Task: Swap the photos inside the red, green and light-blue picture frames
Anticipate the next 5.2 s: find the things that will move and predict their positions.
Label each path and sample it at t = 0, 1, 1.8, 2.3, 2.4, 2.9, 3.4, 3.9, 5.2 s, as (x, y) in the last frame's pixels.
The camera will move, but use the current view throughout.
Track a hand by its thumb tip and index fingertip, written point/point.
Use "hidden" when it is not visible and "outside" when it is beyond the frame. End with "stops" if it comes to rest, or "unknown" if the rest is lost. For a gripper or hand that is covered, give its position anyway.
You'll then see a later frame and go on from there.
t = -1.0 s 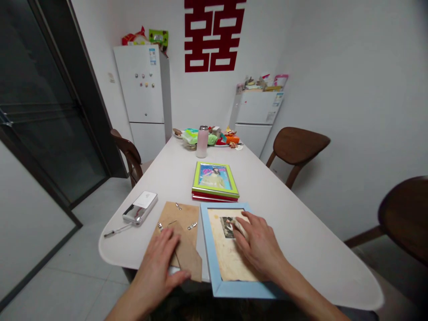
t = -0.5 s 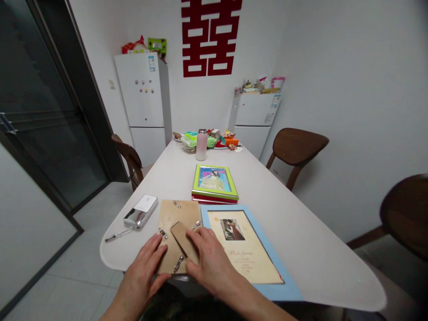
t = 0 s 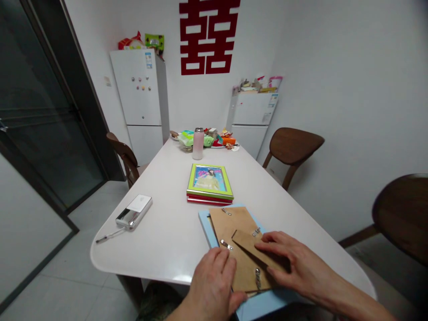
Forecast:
light-blue picture frame: (246, 255) (232, 238) (227, 233) (226, 237) (226, 238) (226, 237) (223, 238) (223, 239) (261, 229)
brown backing board with stand: (242, 247) (233, 241) (226, 238) (226, 239) (226, 239) (226, 238) (224, 239) (224, 240) (221, 216)
left hand: (243, 299)/(235, 259) (224, 310)/(226, 260) (225, 294)/(229, 274) (224, 294)/(228, 272) (224, 293)/(227, 276) (218, 292)/(222, 280) (218, 294)/(217, 281) (216, 296)/(217, 279) (280, 267)/(254, 233)
right hand: (269, 265)/(249, 247) (253, 262)/(237, 248) (239, 229)/(235, 233) (239, 240)/(232, 236) (236, 254)/(226, 252) (230, 257)/(218, 254) (203, 237)/(204, 247) (213, 214)/(210, 216) (267, 226)/(255, 214)

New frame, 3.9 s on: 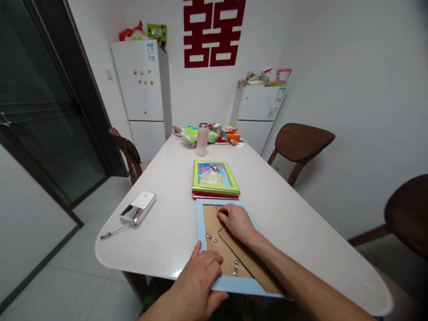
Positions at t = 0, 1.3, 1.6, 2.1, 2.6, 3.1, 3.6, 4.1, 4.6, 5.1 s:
light-blue picture frame: (233, 240) (262, 229) (278, 206) (289, 211) (276, 205) (280, 208) stops
brown backing board with stand: (233, 240) (227, 215) hidden hidden hidden hidden hidden hidden hidden hidden
green picture frame: (215, 177) (215, 177) (215, 177) (215, 177) (215, 177) (214, 182) (243, 216) (228, 250) stops
photo of woman in yellow dress with cream paper insert: (215, 175) (215, 175) (215, 175) (215, 175) (215, 175) (214, 180) (239, 215) hidden hidden hidden
left hand: (225, 298)/(225, 280) (301, 274)/(269, 235) (283, 232)/(273, 222) (285, 237)/(278, 228) (245, 216)/(238, 209) (211, 195)/(215, 196) (233, 257)/(238, 231) (251, 302)/(256, 281) (250, 297)/(254, 280) (217, 307)/(215, 255)
right hand: (219, 212)/(216, 214) (279, 227)/(265, 213) (317, 208)/(308, 196) (306, 201)/(303, 200) (260, 188)/(259, 183) (216, 204)/(212, 198) (263, 209)/(249, 193) (252, 246)/(242, 224) (246, 238)/(238, 232) (236, 267)/(226, 258)

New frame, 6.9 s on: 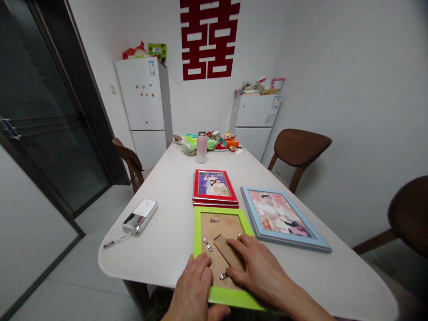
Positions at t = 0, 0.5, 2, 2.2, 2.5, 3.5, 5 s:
green picture frame: (227, 252) (233, 254) (231, 244) (238, 247) (241, 250) (232, 250) (232, 249)
brown backing board with stand: (227, 250) (209, 245) hidden (165, 242) stops
photo of woman in yellow dress with cream paper insert: hidden (241, 233) (241, 233) (257, 251) (262, 249) (194, 247) (230, 245)
left hand: (223, 313)/(218, 279) (201, 247)/(196, 230) unknown
right hand: (230, 264)/(225, 242) (223, 255)/(214, 237) (261, 245)/(254, 227) (263, 241)/(256, 218) (259, 234)/(257, 213) (237, 238)/(236, 224) (239, 226)/(232, 220)

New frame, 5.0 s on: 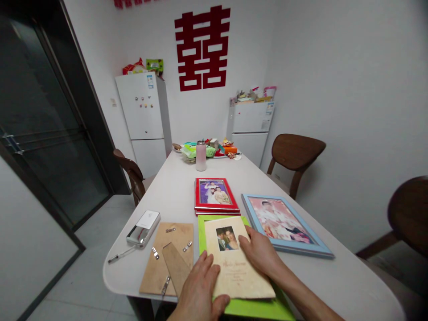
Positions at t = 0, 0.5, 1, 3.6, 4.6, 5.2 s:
green picture frame: (237, 262) (237, 262) (237, 262) (241, 253) (236, 253) (234, 252)
brown backing board with stand: (171, 257) (171, 256) (172, 259) (244, 252) (235, 251) (234, 250)
left hand: (226, 300)/(219, 268) (196, 295)/(196, 262) (160, 296)/(170, 274) (237, 310)/(226, 291) (235, 313)/(229, 294) (233, 312)/(230, 292)

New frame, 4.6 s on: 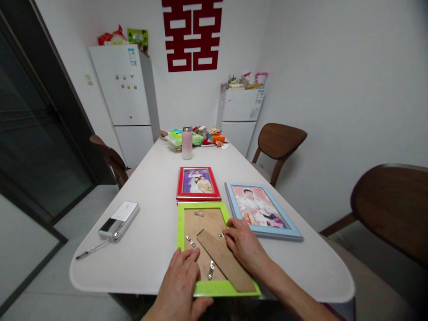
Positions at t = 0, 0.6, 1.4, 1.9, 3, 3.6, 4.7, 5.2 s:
green picture frame: (211, 243) (210, 243) (208, 243) (211, 243) (251, 243) (264, 204) (257, 205) (257, 205)
brown backing board with stand: (211, 242) (210, 241) (209, 243) (210, 241) (240, 239) hidden hidden hidden
red picture frame: (198, 182) (198, 182) (198, 182) (198, 182) (198, 182) (198, 182) (198, 191) (203, 215)
left hand: (207, 301)/(203, 283) (205, 301)/(203, 282) (202, 301)/(202, 282) (202, 298)/(203, 275) (266, 302)/(239, 271) (253, 226)/(248, 216) (206, 212)/(203, 210) (213, 250)/(208, 225)
right hand: (227, 234)/(223, 238) (193, 248)/(192, 253) (200, 209)/(201, 211) (219, 285)/(207, 278) (239, 241)/(226, 232) (279, 203)/(277, 196) (220, 205)/(215, 204) (226, 232)/(219, 216)

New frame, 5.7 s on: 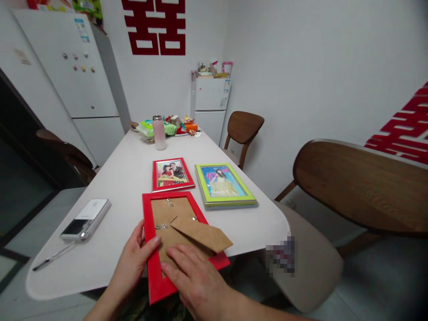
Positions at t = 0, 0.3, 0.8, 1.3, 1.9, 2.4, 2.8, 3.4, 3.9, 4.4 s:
brown backing board with stand: (179, 235) (178, 232) (174, 231) (178, 231) (175, 231) (171, 232) (184, 236) (181, 235) (154, 228) (126, 245)
left hand: (161, 233)/(155, 214) (154, 241)/(144, 218) (150, 242)/(144, 220) (149, 243)/(145, 221) (148, 244)/(146, 222) (148, 244)/(146, 221) (155, 247)/(153, 223) (156, 245)/(153, 222) (138, 226)/(143, 225) (104, 241)/(100, 229)
right hand: (177, 287)/(160, 265) (164, 276)/(153, 265) (190, 232)/(185, 228) (191, 217)/(188, 219) (154, 225)/(154, 230) (175, 262)/(170, 265) (173, 207)/(173, 209) (189, 250)/(184, 228) (172, 238)/(166, 221) (205, 224)/(202, 206)

